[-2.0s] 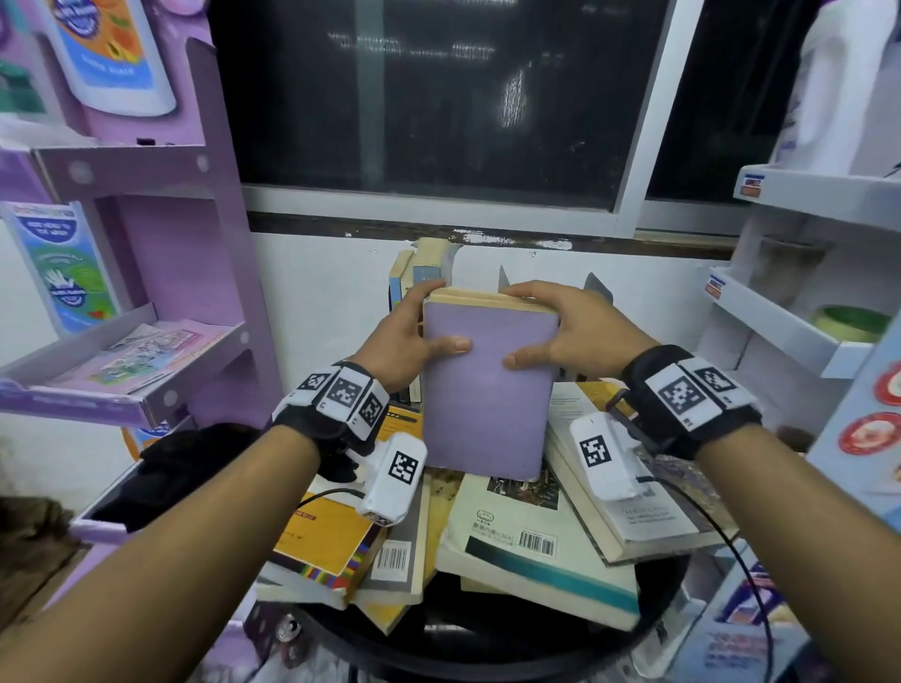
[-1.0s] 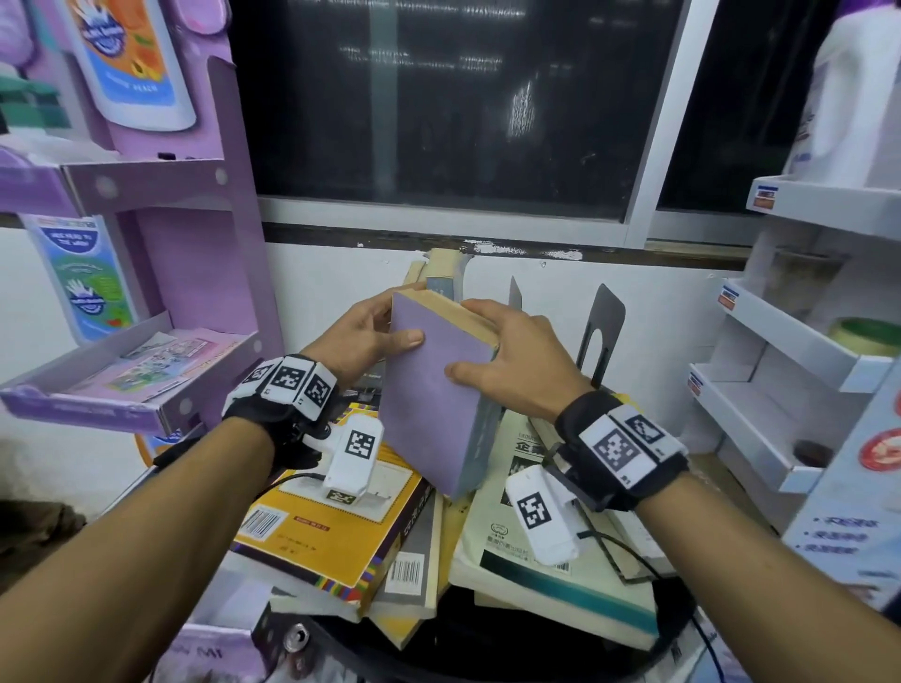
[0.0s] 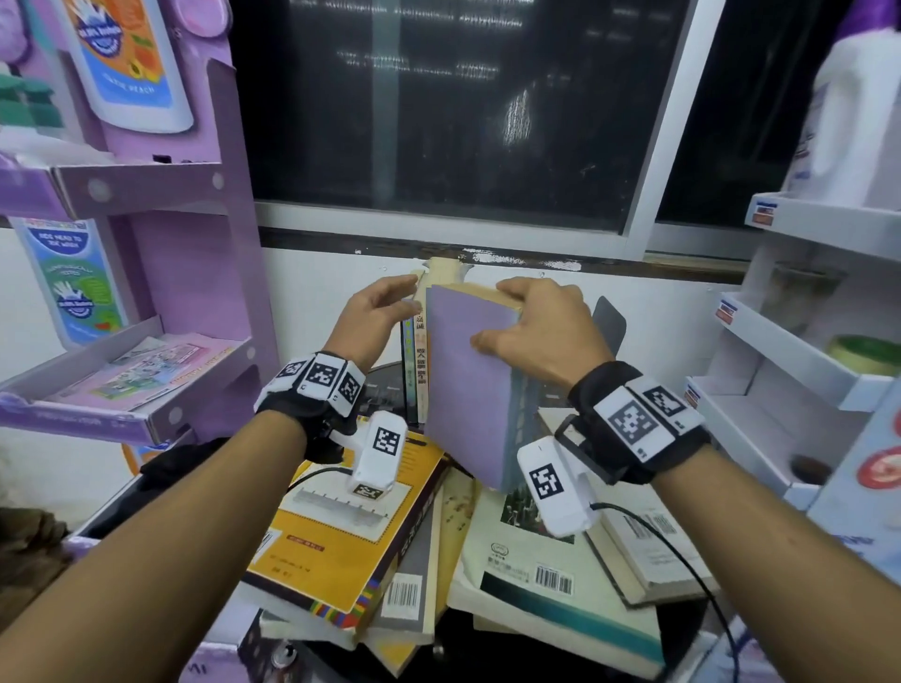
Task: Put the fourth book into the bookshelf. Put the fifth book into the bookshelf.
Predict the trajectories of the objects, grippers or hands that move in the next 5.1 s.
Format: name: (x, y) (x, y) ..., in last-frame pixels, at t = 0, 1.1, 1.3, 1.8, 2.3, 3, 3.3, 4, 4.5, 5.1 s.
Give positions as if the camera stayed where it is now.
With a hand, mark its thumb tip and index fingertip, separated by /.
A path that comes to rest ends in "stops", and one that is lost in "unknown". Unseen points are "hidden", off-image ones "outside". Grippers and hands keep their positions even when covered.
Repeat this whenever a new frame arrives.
thick lavender book with blue spine: (476, 386) (472, 342) (466, 351) (465, 357) (466, 363) (466, 361) (466, 360) (466, 359) (474, 357) (474, 357)
left hand: (415, 303)/(418, 278) (443, 314)/(440, 279) (441, 318)/(437, 275) (443, 327)/(433, 276) (455, 344)/(432, 278) (456, 342)/(430, 277) (455, 341)/(430, 279) (450, 344)/(430, 277) (438, 341)/(410, 282) (553, 394)/(520, 372)
right hand: (477, 335)/(497, 283) (476, 305)/(489, 300) (462, 314)/(479, 306) (447, 349)/(469, 311) (455, 365)/(467, 304) (465, 365)/(473, 299) (465, 363)/(476, 301) (467, 361)/(479, 299) (496, 356)/(503, 329) (600, 420)/(602, 400)

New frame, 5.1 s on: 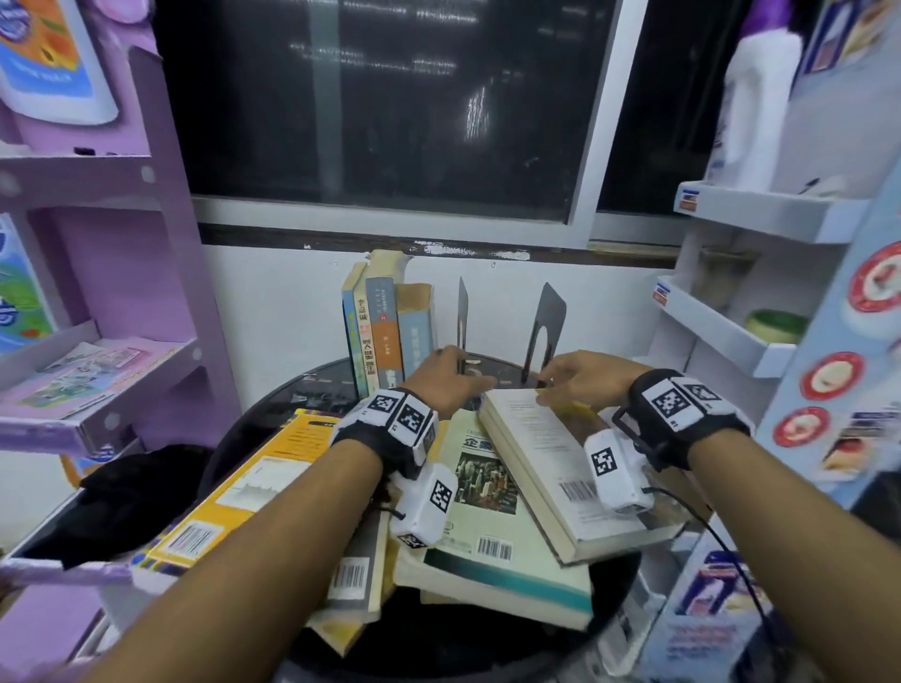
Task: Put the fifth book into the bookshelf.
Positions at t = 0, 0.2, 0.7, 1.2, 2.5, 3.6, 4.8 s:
white and yellow book with mottled picture: (574, 469) (581, 470) (577, 471) (571, 443) (488, 383) (506, 358) (472, 329)
left hand: (494, 376)/(465, 357) (521, 393)/(482, 383) (541, 419)/(490, 393) (531, 392)/(508, 361) (453, 312)/(438, 289) (412, 288)/(410, 263) (412, 330)/(420, 302)
right hand: (537, 397)/(541, 379) (560, 413)/(571, 392) (575, 429)/(588, 425) (578, 403)/(592, 387) (505, 335)/(543, 283) (506, 304)/(517, 254) (466, 277)/(479, 242)

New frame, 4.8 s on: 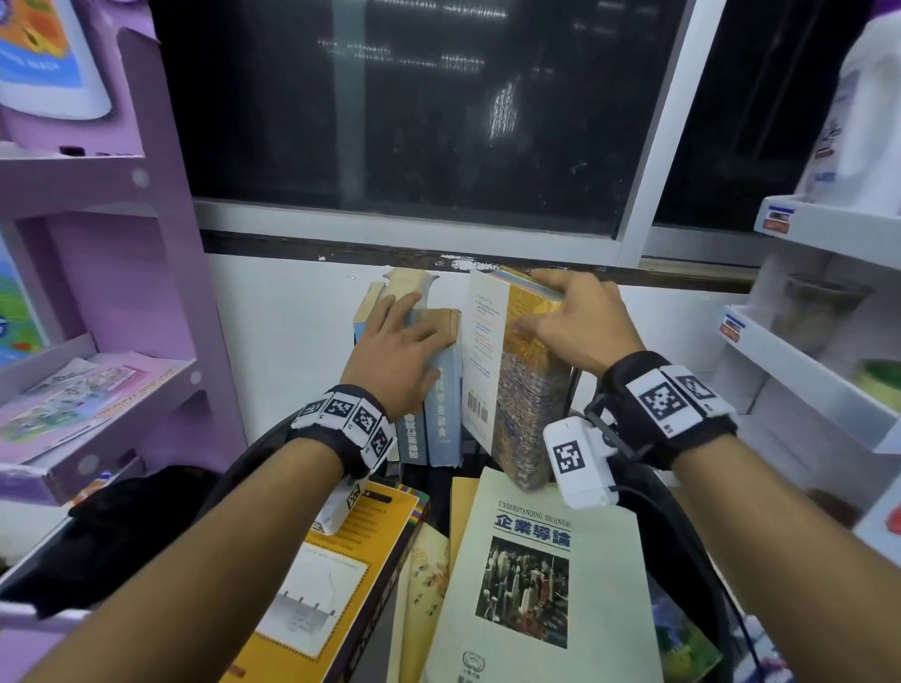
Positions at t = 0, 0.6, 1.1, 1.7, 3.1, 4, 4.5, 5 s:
white and yellow book with mottled picture: (514, 377) (497, 361) (486, 369) (476, 378) (479, 384) stops
left hand: (439, 372)/(449, 337) (438, 368)/(459, 331) (436, 367)/(456, 333) (433, 372)/(449, 319) (442, 371)/(429, 296) (438, 369)/(423, 295) (439, 369)/(423, 295) (432, 370)/(414, 295)
right hand: (511, 318)/(526, 271) (500, 295)/(516, 267) (489, 315)/(504, 290) (476, 338)/(504, 314) (468, 381)/(494, 306) (456, 378)/(490, 318) (458, 375)/(494, 312) (460, 382)/(489, 316)

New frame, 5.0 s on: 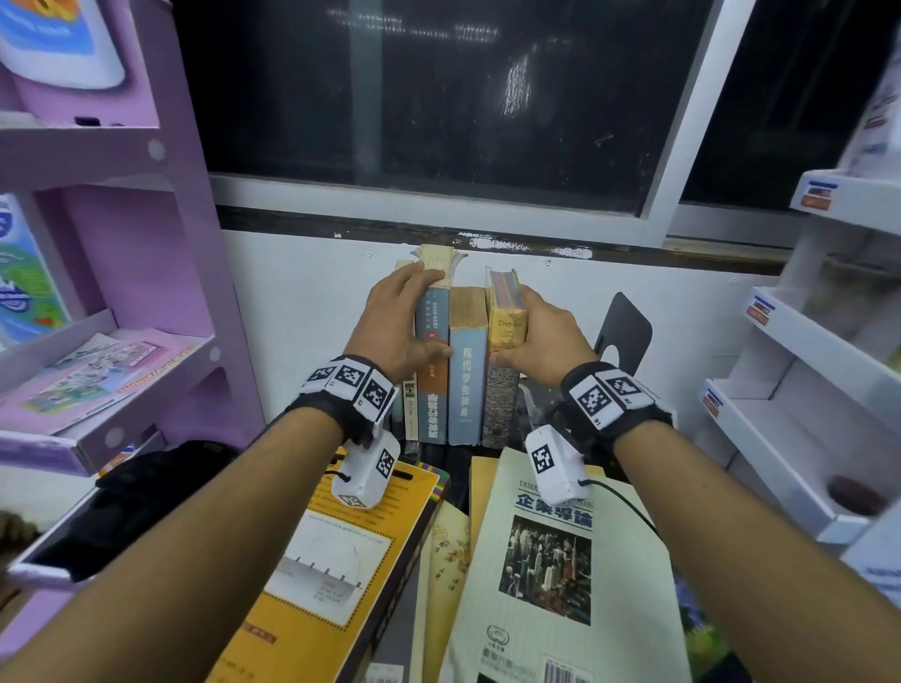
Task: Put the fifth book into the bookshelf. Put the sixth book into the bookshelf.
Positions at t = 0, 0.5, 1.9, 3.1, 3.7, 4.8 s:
orange book with black spine: (338, 566) (338, 566) (326, 547) (399, 404) (562, 399) (631, 420)
left hand: (453, 349)/(435, 273) (444, 372)/(433, 286) (300, 527)/(279, 512) (360, 396)/(313, 322) (523, 394)/(480, 323) (532, 366)/(523, 305)
right hand: (481, 362)/(511, 295) (503, 371)/(517, 324) (356, 525)/(406, 519) (433, 393)/(508, 291) (621, 379)/(679, 289) (683, 336)/(696, 270)

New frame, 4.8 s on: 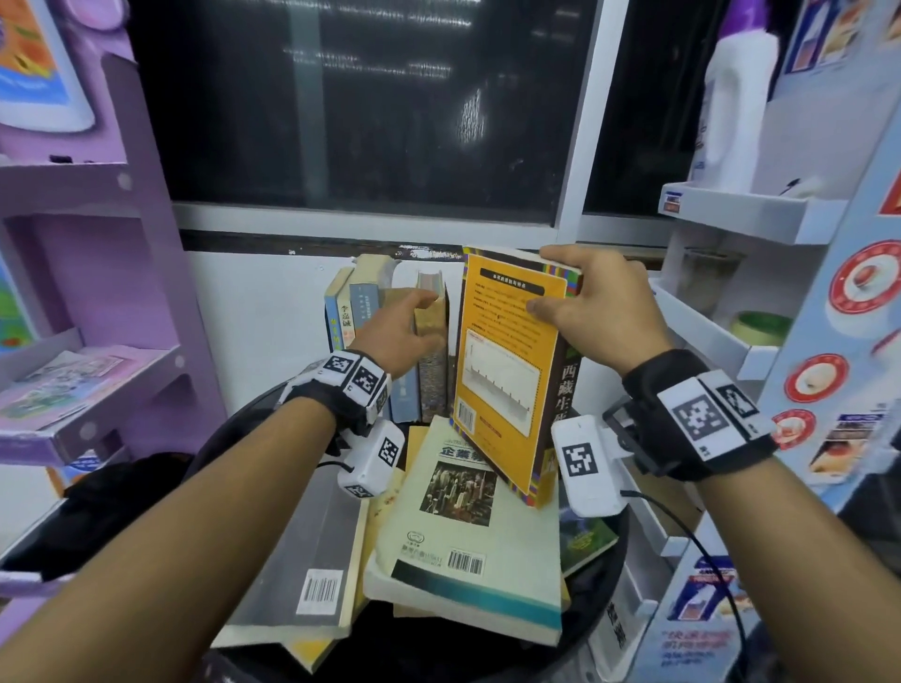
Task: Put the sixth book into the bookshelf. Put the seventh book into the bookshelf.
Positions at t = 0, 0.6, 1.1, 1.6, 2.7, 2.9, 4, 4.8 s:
orange book with black spine: (514, 369) (494, 321) (464, 316) (456, 335) stops
left hand: (442, 337)/(435, 291) (451, 310)/(448, 279) (450, 309)/(451, 297) (454, 330)/(443, 277) (451, 335)/(441, 284) (450, 333)/(443, 285) (443, 346)/(431, 289) (457, 456)/(431, 416)
right hand: (525, 294)/(536, 250) (506, 262)/(518, 229) (470, 274)/(483, 245) (445, 282)/(458, 261) (446, 327)/(442, 274) (449, 326)/(441, 274) (467, 341)/(471, 283) (511, 446)/(542, 426)

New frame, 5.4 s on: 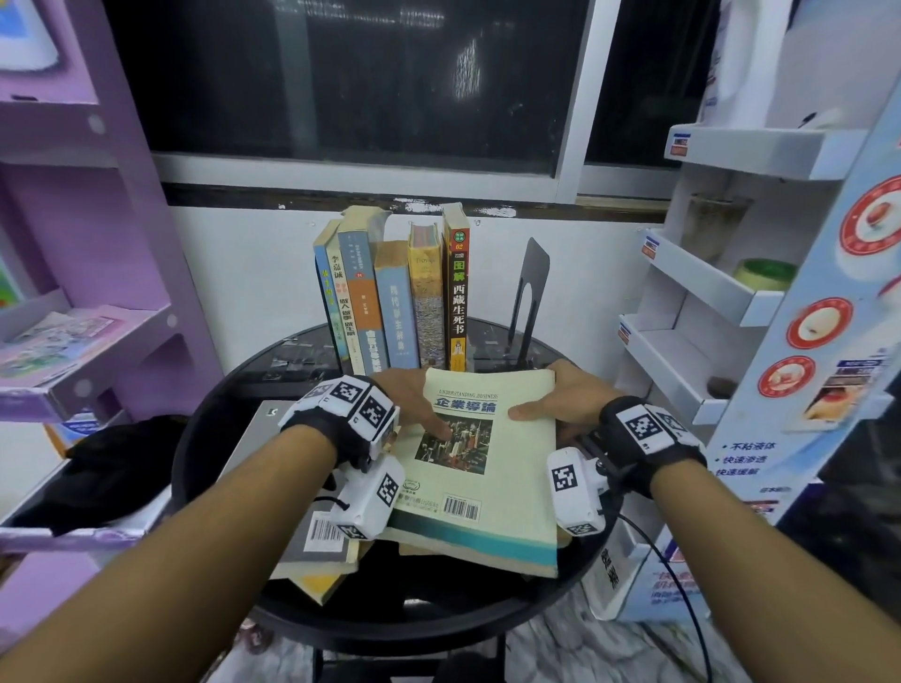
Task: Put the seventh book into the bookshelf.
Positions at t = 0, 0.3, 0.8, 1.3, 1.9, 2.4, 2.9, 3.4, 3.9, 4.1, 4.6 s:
pale green book with city photo: (476, 462) (474, 446) (464, 372) (467, 362) (472, 365) (543, 341) (527, 296) (497, 278) (480, 296) stops
left hand: (446, 433)/(437, 400) (447, 426)/(426, 382) (428, 334)/(403, 287) (430, 318)/(410, 247) (434, 316)/(421, 250) (451, 267)/(449, 219) (466, 245)/(460, 204) (461, 247)/(461, 213) stops
right hand: (504, 419)/(538, 380) (505, 386)/(530, 343) (493, 314)/(522, 251) (492, 303)/(494, 244) (494, 298)/(503, 235) (567, 267)/(574, 214) (538, 228)/(544, 198) (502, 230)/(515, 202) (470, 246)/(479, 217) (467, 271)/(469, 221) (463, 282)/(466, 224)

